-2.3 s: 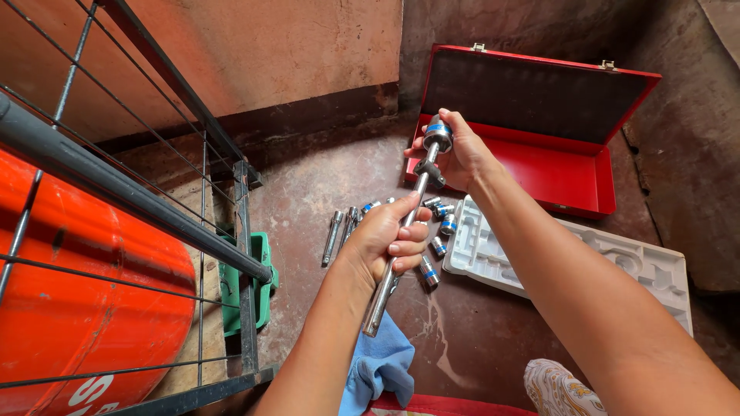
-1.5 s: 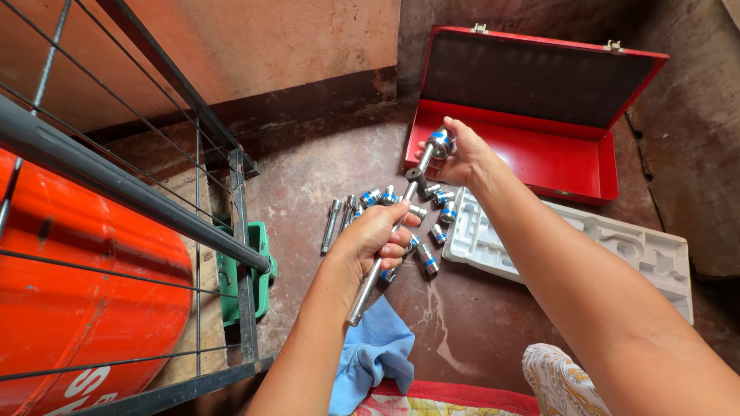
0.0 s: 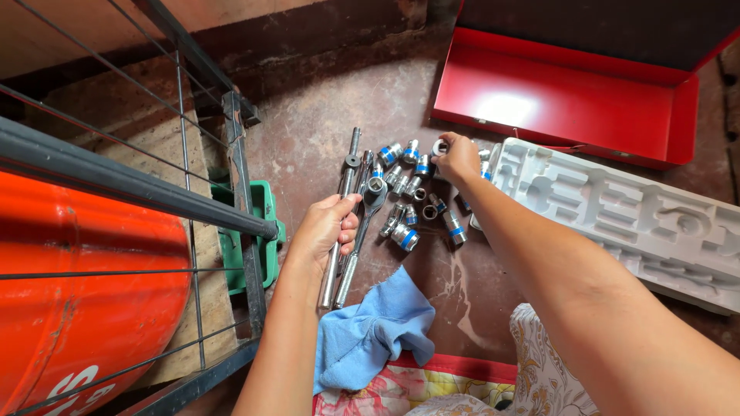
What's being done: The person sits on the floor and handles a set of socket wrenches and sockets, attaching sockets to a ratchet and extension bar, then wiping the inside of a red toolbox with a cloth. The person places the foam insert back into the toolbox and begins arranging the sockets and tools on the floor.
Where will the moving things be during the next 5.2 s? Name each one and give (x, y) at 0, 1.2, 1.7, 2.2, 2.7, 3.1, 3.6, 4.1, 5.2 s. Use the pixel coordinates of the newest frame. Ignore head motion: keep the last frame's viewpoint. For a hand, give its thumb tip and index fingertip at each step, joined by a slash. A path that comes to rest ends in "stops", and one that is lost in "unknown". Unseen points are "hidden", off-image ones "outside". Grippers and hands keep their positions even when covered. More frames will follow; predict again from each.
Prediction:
sliding T-handle bar: (341, 217) (332, 194) (333, 195) (326, 208) stops
chrome ratchet wrench: (360, 237) (360, 237) (360, 237) (360, 237) (360, 237) (360, 237) (360, 237) (360, 237) (377, 256)
small chrome socket with blue band: (376, 185) (376, 185) (376, 185) (376, 185) (376, 185) (376, 185) (376, 185) (376, 185) (363, 157)
chrome universal joint adapter: (393, 220) (393, 220) (393, 220) (393, 220) (393, 220) (400, 215) (424, 194) (435, 181) (474, 179)
left hand: (353, 197)/(362, 199) (334, 202)/(325, 197) (335, 207)/(325, 201) (371, 210)/(363, 210) (391, 219)/(382, 224) (388, 215)/(388, 212) (402, 193)/(405, 185) (405, 191)/(404, 191) (369, 206)/(360, 207)
right hand: (434, 160)/(441, 137) (509, 143)/(512, 136) (496, 146)/(497, 143) (505, 162)/(506, 162) (500, 174)/(501, 176) (475, 175)/(474, 170) (439, 194)/(418, 174) (429, 174)/(425, 175) (436, 147)/(449, 158)

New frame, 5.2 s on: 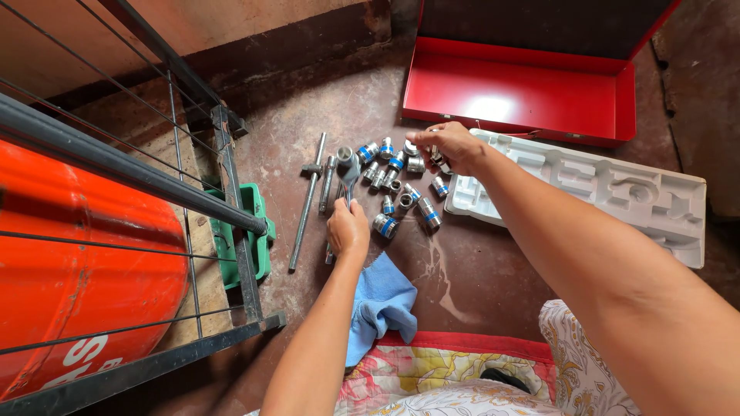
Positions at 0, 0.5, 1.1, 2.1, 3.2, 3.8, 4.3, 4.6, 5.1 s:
chrome ratchet wrench: (346, 202) (359, 166) (346, 193) (322, 218) (355, 188) (341, 194) (279, 228) (255, 227) (237, 232)
small chrome socket with blue band: (345, 155) (386, 122) (386, 114) (422, 93) hidden hidden hidden hidden hidden
chrome universal joint adapter: (437, 156) (416, 147) hidden (447, 121) hidden (425, 100) (382, 77) (374, 73) (365, 68)
left hand: (354, 200)/(347, 203) (368, 171)/(354, 153) (366, 158)/(346, 135) (309, 121)/(342, 156) (376, 176)/(369, 182) (345, 133)/(351, 126) (313, 102)/(333, 85) (314, 103)/(322, 84) (274, 90)/(333, 114)
right hand: (408, 139)/(421, 148) (386, 117)/(389, 127) (387, 125)/(387, 112) (425, 99)/(419, 87) (425, 195)/(434, 179) (431, 70)/(419, 77) (403, 34)/(387, 42) (397, 27)/(379, 40) (381, 20)/(356, 48)

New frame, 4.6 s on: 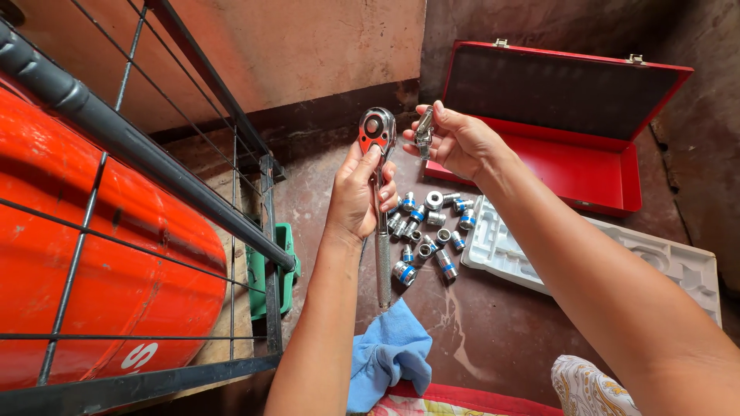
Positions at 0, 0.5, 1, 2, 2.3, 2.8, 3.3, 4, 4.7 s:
chrome ratchet wrench: (380, 206) (380, 211) (379, 213) (374, 218) (376, 222) (378, 218) (379, 221) (394, 230) (396, 243)
chrome universal joint adapter: (424, 131) (422, 127) (406, 127) (401, 134) (390, 139) (395, 130) (389, 138) (389, 129) (392, 143)
left hand: (373, 148)/(380, 135) (343, 136)/(387, 157) (345, 135)/(383, 165) (344, 139)/(378, 172) (339, 144)/(376, 174) (339, 139)/(375, 166) (339, 148)/(374, 172) (348, 151)/(393, 164) (376, 158)/(401, 195)
right hand: (439, 101)/(422, 108) (429, 95)/(404, 113) (408, 145)/(396, 113) (397, 152)/(389, 132) (388, 154)/(380, 132) (404, 123)/(391, 108) (396, 109)/(381, 121) (387, 146)/(379, 117) (401, 161)/(375, 124)

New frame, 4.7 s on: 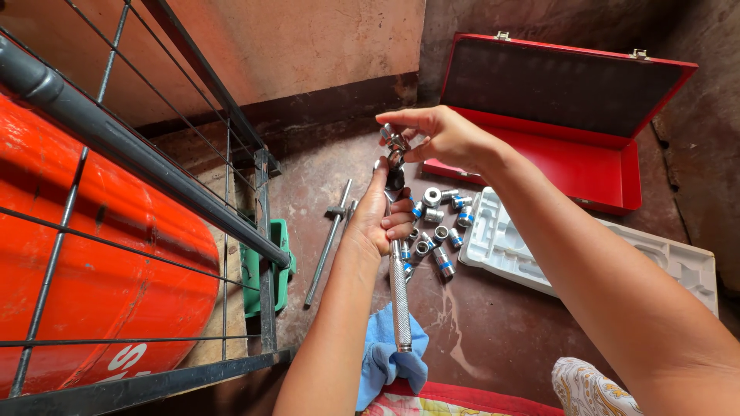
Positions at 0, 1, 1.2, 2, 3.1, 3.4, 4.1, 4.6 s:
chrome ratchet wrench: (397, 243) (376, 226) (375, 226) (378, 227) (368, 239) (377, 236) (374, 224) (372, 226)
chrome universal joint adapter: (394, 141) (368, 132) (364, 130) (366, 131) (413, 152) (402, 137) (387, 133) (393, 135)
left hand: (377, 156)/(402, 194) (338, 139)/(363, 172) (328, 139)/(361, 169) (330, 141)/(363, 170) (390, 152)/(388, 192) (379, 141)/(384, 182) (336, 142)/(378, 168) (348, 138)/(379, 171)
right hand: (403, 160)/(377, 121) (388, 119)/(386, 122) (390, 129)/(384, 126) (384, 150)/(378, 122) (428, 146)/(410, 142) (410, 127)/(398, 121) (392, 133)/(387, 121) (394, 138)/(395, 135)

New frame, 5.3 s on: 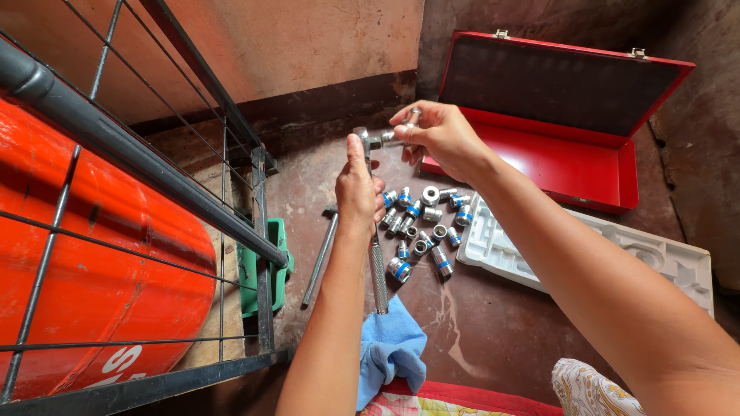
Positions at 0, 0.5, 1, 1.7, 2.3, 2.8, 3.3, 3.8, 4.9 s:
chrome ratchet wrench: (372, 222) (376, 209) (374, 205) (378, 204) (377, 206) (362, 200) (366, 201) (372, 201) (364, 200)
chrome universal joint adapter: (397, 133) (392, 134) (386, 129) (397, 129) (391, 125) (360, 135) (366, 130) (389, 130) (380, 122)
left hand: (348, 137)/(379, 165) (374, 137)/(379, 150) (368, 137)/(378, 141) (376, 140)/(393, 145) (364, 140)/(377, 147) (347, 141)/(344, 134) (349, 139)/(354, 135) (362, 133)/(385, 143) (372, 136)/(370, 129)
right hand: (395, 132)/(392, 124) (391, 147)/(377, 125) (402, 111)/(390, 114) (413, 101)/(397, 120) (396, 130)/(396, 107) (378, 156)/(382, 137) (377, 144)/(375, 118) (406, 102)/(397, 126) (386, 120)/(389, 107)

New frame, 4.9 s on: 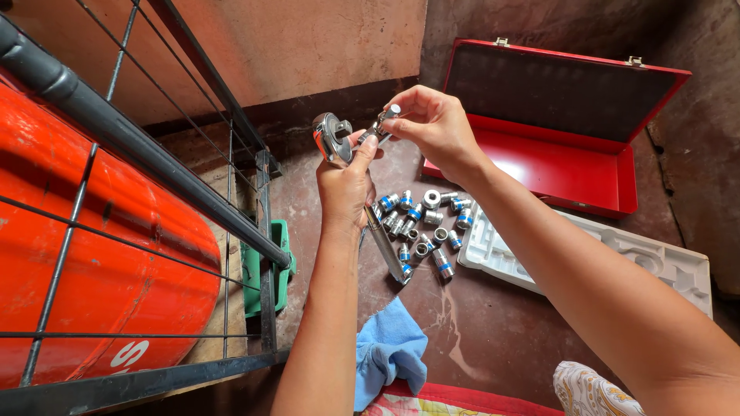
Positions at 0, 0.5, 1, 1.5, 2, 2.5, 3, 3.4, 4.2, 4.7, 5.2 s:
chrome universal joint adapter: (380, 125) (381, 125) (387, 130) (383, 121) (364, 127) (361, 120) (361, 116) (381, 115) (387, 125) (383, 128) (378, 115)
left hand: (372, 139)/(371, 132) (372, 139)/(375, 128) (377, 142)/(381, 131) (369, 136)/(376, 129) (364, 141)/(359, 133) (360, 135)/(349, 127) (345, 126)/(352, 121) (360, 128)/(372, 122) (370, 133)/(387, 143) (381, 141)/(377, 124) (358, 127)/(366, 127)
right hand: (386, 123)/(389, 110) (400, 96)/(391, 102) (396, 103)/(383, 127) (396, 107)/(393, 106) (369, 135)/(380, 120) (380, 112)/(375, 103) (380, 118)/(375, 99) (399, 89)/(402, 81) (407, 81)/(388, 107) (391, 98)/(383, 104) (389, 119)/(384, 96)

